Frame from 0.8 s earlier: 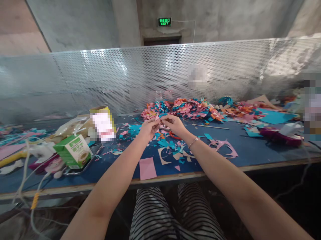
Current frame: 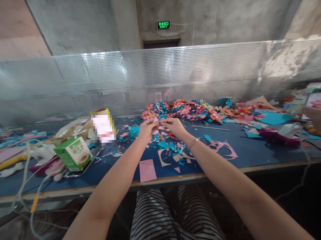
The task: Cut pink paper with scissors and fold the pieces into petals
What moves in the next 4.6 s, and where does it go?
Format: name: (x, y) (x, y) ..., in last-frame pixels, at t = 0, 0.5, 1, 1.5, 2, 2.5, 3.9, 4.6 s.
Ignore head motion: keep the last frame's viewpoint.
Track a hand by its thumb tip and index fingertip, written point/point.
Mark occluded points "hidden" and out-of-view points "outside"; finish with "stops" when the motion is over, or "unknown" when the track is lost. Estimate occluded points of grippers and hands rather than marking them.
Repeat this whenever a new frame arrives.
left hand: (159, 122)/(157, 121) (159, 123)/(158, 120) (161, 123)/(160, 121) (160, 125)/(160, 122) (162, 125)/(160, 123) (164, 128)/(161, 125) (162, 123)/(159, 122) (163, 123)/(160, 122)
right hand: (161, 124)/(159, 123) (162, 123)/(162, 123) (163, 123)/(163, 123) (163, 125)/(163, 124) (167, 118)/(167, 122) (162, 124)/(164, 125) (164, 121)/(165, 122) (163, 122)/(165, 122)

